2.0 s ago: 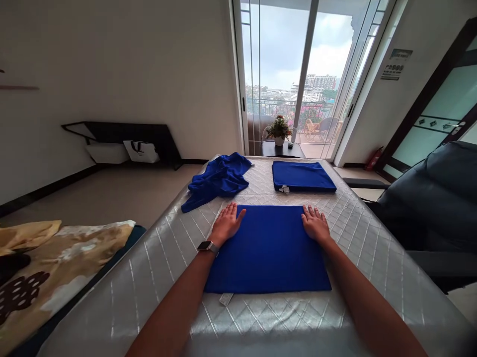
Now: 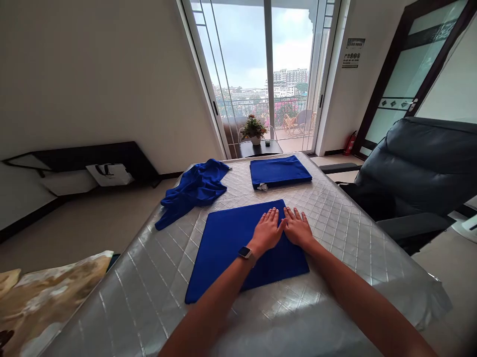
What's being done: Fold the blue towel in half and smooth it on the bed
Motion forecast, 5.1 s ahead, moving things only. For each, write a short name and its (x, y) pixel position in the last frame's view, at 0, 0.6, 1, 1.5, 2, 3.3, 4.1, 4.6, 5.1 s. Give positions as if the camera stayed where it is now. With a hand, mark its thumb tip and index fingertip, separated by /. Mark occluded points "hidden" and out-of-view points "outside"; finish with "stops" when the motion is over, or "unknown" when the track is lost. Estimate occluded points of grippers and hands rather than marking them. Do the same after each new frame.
left hand: (283, 222)/(278, 211) (227, 233)/(220, 222) (222, 234)/(213, 224) (222, 234)/(214, 224) (221, 233)/(213, 223) (247, 247)/(242, 231) unknown
right hand: (283, 221)/(284, 209) (283, 221)/(285, 209) (284, 221)/(286, 209) (288, 227)/(288, 214) (288, 232)/(289, 218) (287, 232)/(289, 218) (287, 232)/(289, 218) (290, 246)/(293, 230) unknown

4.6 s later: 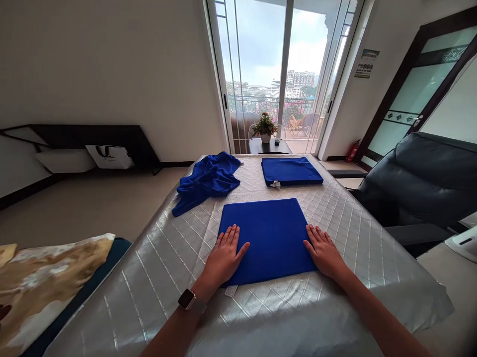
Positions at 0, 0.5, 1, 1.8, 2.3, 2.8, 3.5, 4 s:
left hand: (248, 245)/(239, 228) (252, 243)/(243, 226) (321, 244)/(315, 226) (242, 259)/(234, 238) (243, 260)/(235, 238) (253, 256)/(244, 236) (299, 256)/(294, 236) (240, 257)/(232, 237)

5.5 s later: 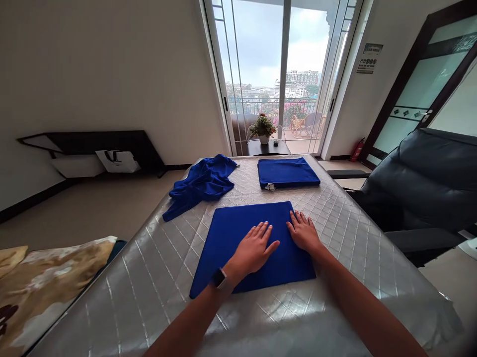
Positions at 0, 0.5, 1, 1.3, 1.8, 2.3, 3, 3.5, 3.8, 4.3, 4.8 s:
left hand: (279, 243)/(273, 226) (270, 229)/(266, 215) (236, 226)/(227, 215) (234, 225)/(225, 215) unknown
right hand: (288, 222)/(291, 211) (289, 223)/(291, 211) (290, 223)/(291, 212) (290, 223)/(292, 212) (285, 213)/(288, 204) stops

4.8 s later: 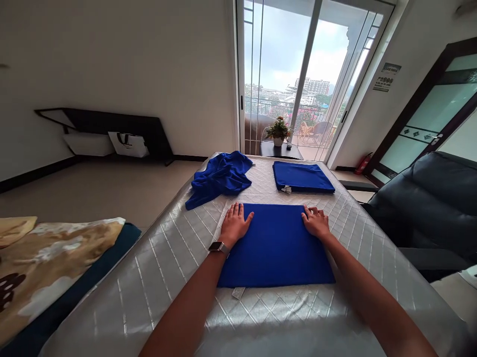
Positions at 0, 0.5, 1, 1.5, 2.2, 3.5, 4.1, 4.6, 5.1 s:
left hand: (252, 213)/(240, 204) (251, 213)/(240, 204) (253, 209)/(240, 202) (313, 213)/(307, 206) (285, 213)/(278, 204) (255, 213)/(245, 204) (254, 213)/(245, 203) (253, 212)/(244, 203) (318, 227)/(309, 216)

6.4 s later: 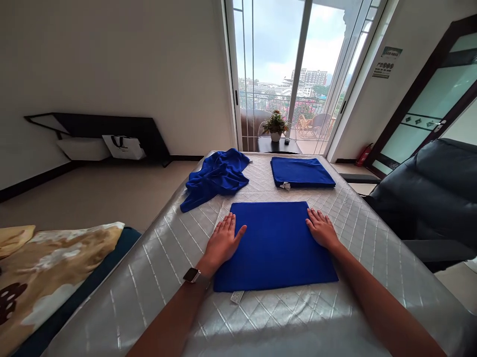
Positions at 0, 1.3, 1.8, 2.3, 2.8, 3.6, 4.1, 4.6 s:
left hand: (245, 228)/(234, 215) (240, 226)/(232, 214) (315, 240)/(306, 222) (308, 243)/(300, 224) (244, 246)/(236, 228) (246, 249)/(236, 230) (244, 249)/(235, 229) (310, 258)/(301, 234)
right hand: (308, 220)/(308, 209) (309, 231)/(311, 218) (309, 231)/(310, 218) (310, 231)/(311, 218) (309, 232)/(311, 219) (312, 245)/(316, 230) (316, 253)/(318, 236) (316, 256)/(318, 238)

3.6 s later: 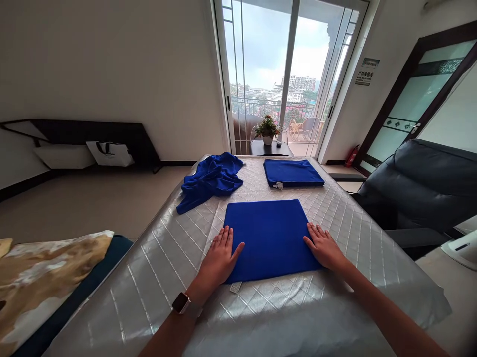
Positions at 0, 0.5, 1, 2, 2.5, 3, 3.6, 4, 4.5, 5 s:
left hand: (243, 246)/(232, 229) (241, 245)/(231, 228) (302, 249)/(293, 229) (245, 269)/(234, 245) (246, 270)/(234, 246) (245, 270)/(234, 245) (256, 256)/(247, 233) (304, 224)/(295, 213) (251, 222)/(242, 212) (245, 223)/(233, 213)
right hand: (304, 238)/(307, 225) (307, 245)/(309, 230) (308, 247)/(309, 232) (310, 248)/(309, 233) (310, 249)/(310, 233) (300, 224)/(303, 213) stops

